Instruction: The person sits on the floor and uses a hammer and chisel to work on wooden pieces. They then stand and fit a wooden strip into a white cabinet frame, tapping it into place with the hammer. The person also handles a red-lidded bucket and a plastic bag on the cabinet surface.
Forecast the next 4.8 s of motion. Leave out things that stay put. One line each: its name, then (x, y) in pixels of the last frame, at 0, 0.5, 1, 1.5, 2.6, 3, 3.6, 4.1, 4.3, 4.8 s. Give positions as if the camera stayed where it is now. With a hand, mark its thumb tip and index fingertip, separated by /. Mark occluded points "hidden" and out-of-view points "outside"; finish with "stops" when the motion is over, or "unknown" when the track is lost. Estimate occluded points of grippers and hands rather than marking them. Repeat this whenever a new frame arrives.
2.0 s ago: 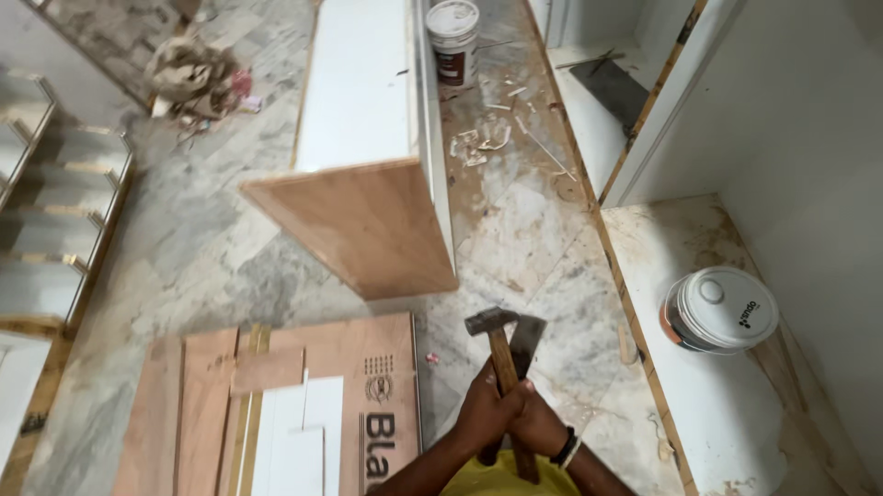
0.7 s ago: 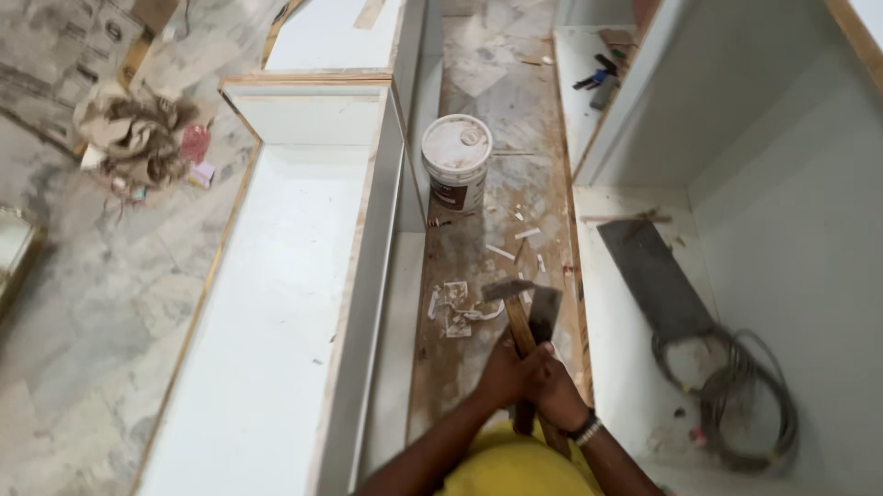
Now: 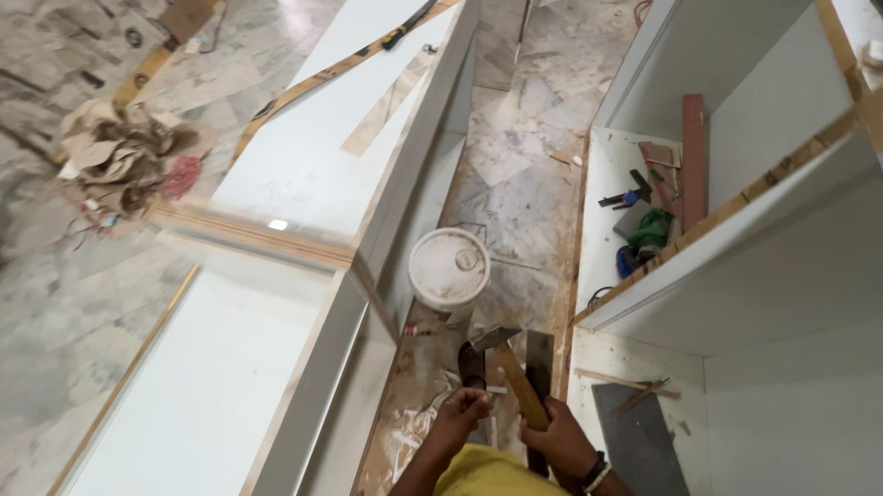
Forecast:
wooden-handled hammer: (523, 390) (577, 200) (570, 76) (607, 42) outside outside outside (442, 25) (443, 16) (431, 10)
wide chisel with dark brown handle: (538, 393) (583, 202) (569, 81) (607, 47) outside outside outside (435, 21) (435, 12) outside
left hand: (489, 392)/(488, 397) (561, 178)/(560, 181) (545, 118)/(542, 125) (469, 33)/(448, 22) (450, 37)/(437, 37) (455, 34)/(442, 38) (481, 23)/(469, 32) (476, 23)/(463, 30) (469, 28)/(455, 34) (447, 23)/(433, 27)
right hand: (520, 426)/(525, 415) (563, 221)/(564, 216) (559, 83)/(558, 84) (596, 53)/(595, 53) outside outside outside (461, 11)/(445, 22) outside/(440, 4) outside

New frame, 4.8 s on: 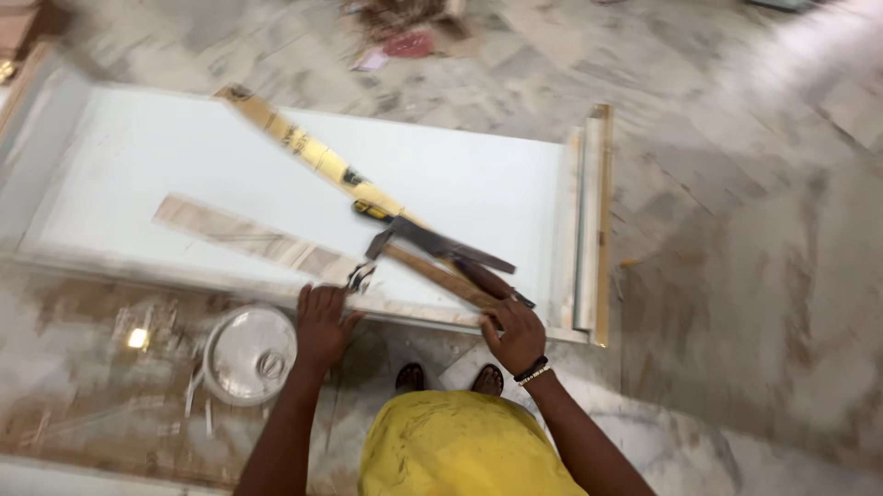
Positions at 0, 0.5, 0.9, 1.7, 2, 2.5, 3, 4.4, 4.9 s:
left hand: (364, 310)/(347, 287) (368, 315)/(345, 291) (342, 331)/(339, 321) (349, 301)/(344, 296) (350, 297)/(344, 296) (354, 300)/(346, 297) (353, 300)/(345, 299) (363, 284)/(347, 297) (361, 285)/(346, 298)
right hand: (480, 317)/(487, 312) (475, 323)/(484, 316) (473, 332)/(480, 331) (480, 301)/(487, 304) (480, 301)/(486, 302) (481, 301)/(487, 305) (480, 303)/(488, 305) (477, 297)/(487, 308) (478, 293)/(489, 309)

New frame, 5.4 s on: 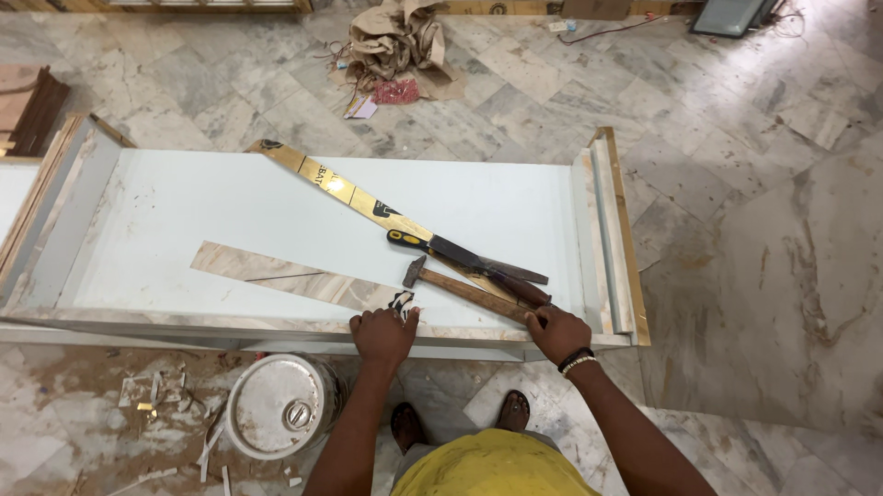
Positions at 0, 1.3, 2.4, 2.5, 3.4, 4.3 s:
wide white drawer: (331, 245) (337, 280) (309, 313) (307, 339) (308, 330) (282, 341)
left hand: (416, 310)/(394, 326) (313, 309)/(300, 323) (286, 388)/(277, 396) (282, 410)/(274, 416) (276, 422)/(272, 429) (274, 425)/(272, 429)
right hand: (529, 316)/(536, 325) (448, 336)/(462, 328) (448, 405)/(459, 401) (445, 428)/(456, 424) (448, 442)/(454, 437) (454, 429)/(460, 439)

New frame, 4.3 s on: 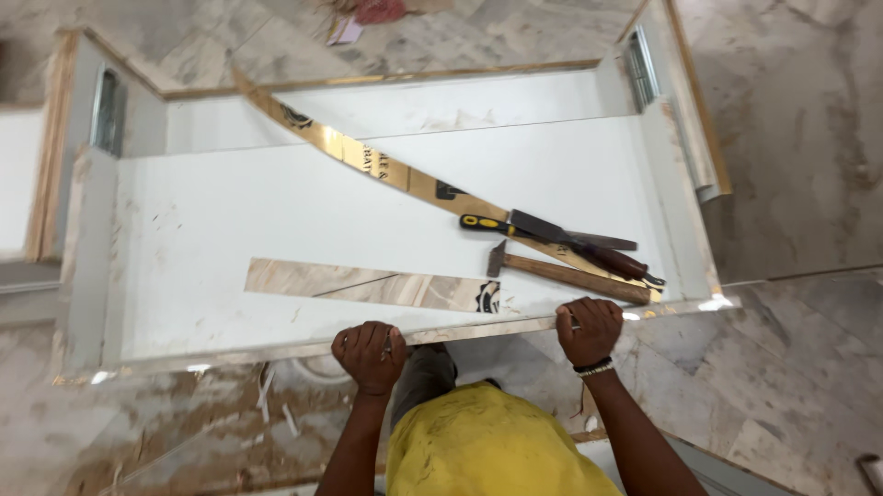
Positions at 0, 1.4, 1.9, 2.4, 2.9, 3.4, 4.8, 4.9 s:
wide white drawer: (389, 241) (403, 228) (407, 228) (404, 232) (394, 244) (386, 187) (407, 238) (405, 236)
left hand: (394, 325)/(389, 331) (398, 325)/(391, 333) (394, 321)/(391, 330) (392, 319)/(390, 328) (396, 326)/(390, 331) (389, 266)/(382, 272) (397, 323)/(390, 326) (398, 323)/(390, 326)
right hand: (562, 305)/(566, 314) (560, 309)/(562, 313) (561, 305)/(560, 309) (560, 299)/(562, 311) (561, 306)/(564, 315) (547, 250)/(551, 258) (561, 305)/(564, 310) (562, 305)/(563, 311)

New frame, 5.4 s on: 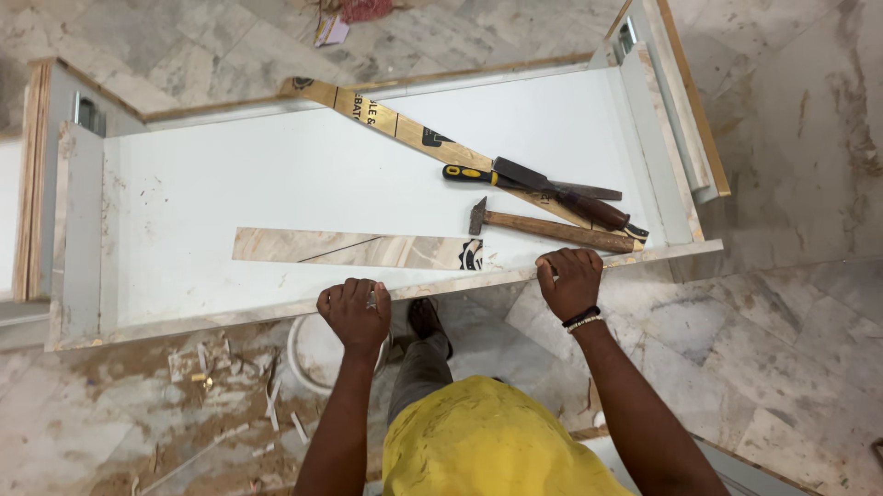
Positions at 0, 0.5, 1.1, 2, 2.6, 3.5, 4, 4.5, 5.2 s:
wide white drawer: (375, 196) (368, 147) (404, 206) (378, 154) (378, 154) (381, 147) stops
left hand: (379, 280)/(372, 285) (375, 210)/(369, 214) (390, 297)/(380, 296) (368, 293)/(355, 288) (295, 246)/(326, 251) (320, 231)/(327, 234) (316, 231)/(323, 237) (316, 225)/(325, 238) (417, 228)/(396, 233)
right hand: (541, 259)/(543, 264) (529, 193)/(533, 197) (548, 271)/(554, 276) (528, 293)/(528, 291) (590, 219)/(561, 236) (561, 201)/(555, 213) (563, 198)/(554, 216) (562, 194)/(554, 226) (568, 213)/(540, 233)

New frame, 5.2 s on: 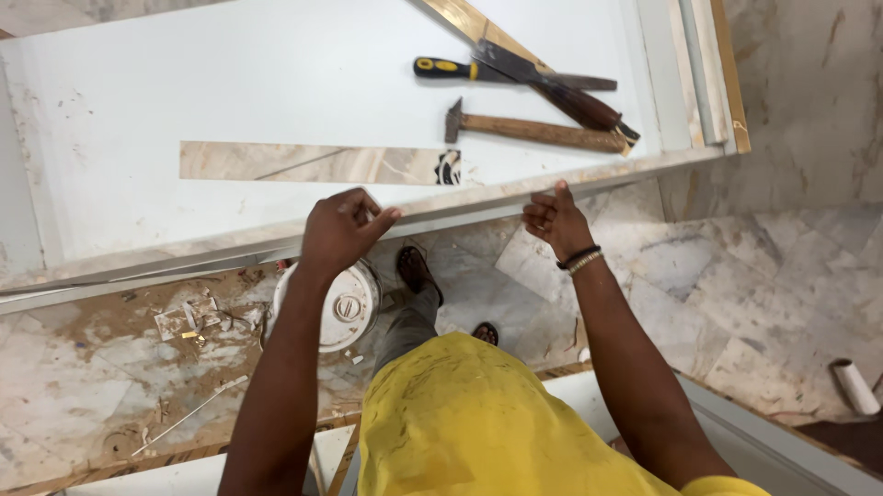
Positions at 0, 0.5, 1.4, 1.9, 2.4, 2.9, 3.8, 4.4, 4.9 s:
wide white drawer: (345, 117) (307, 87) (355, 170) (331, 51) (339, 46) (355, 55) (350, 51) (329, 47) (319, 35)
left hand: (397, 220)/(373, 221) (411, 189)/(387, 190) (430, 289)/(401, 268) (403, 234)/(387, 213) (410, 229)/(387, 215) (412, 229)/(387, 215) (416, 229)/(381, 188) (416, 226)/(375, 179) (413, 222)/(375, 178)
right hand: (565, 183)/(533, 200) (533, 182)/(537, 201) (487, 276)/(498, 252) (487, 223)/(486, 202) (486, 223)/(484, 199) (479, 221)/(484, 198) (484, 220)/(475, 180) (389, 101)/(391, 52) (394, 100)/(397, 57)

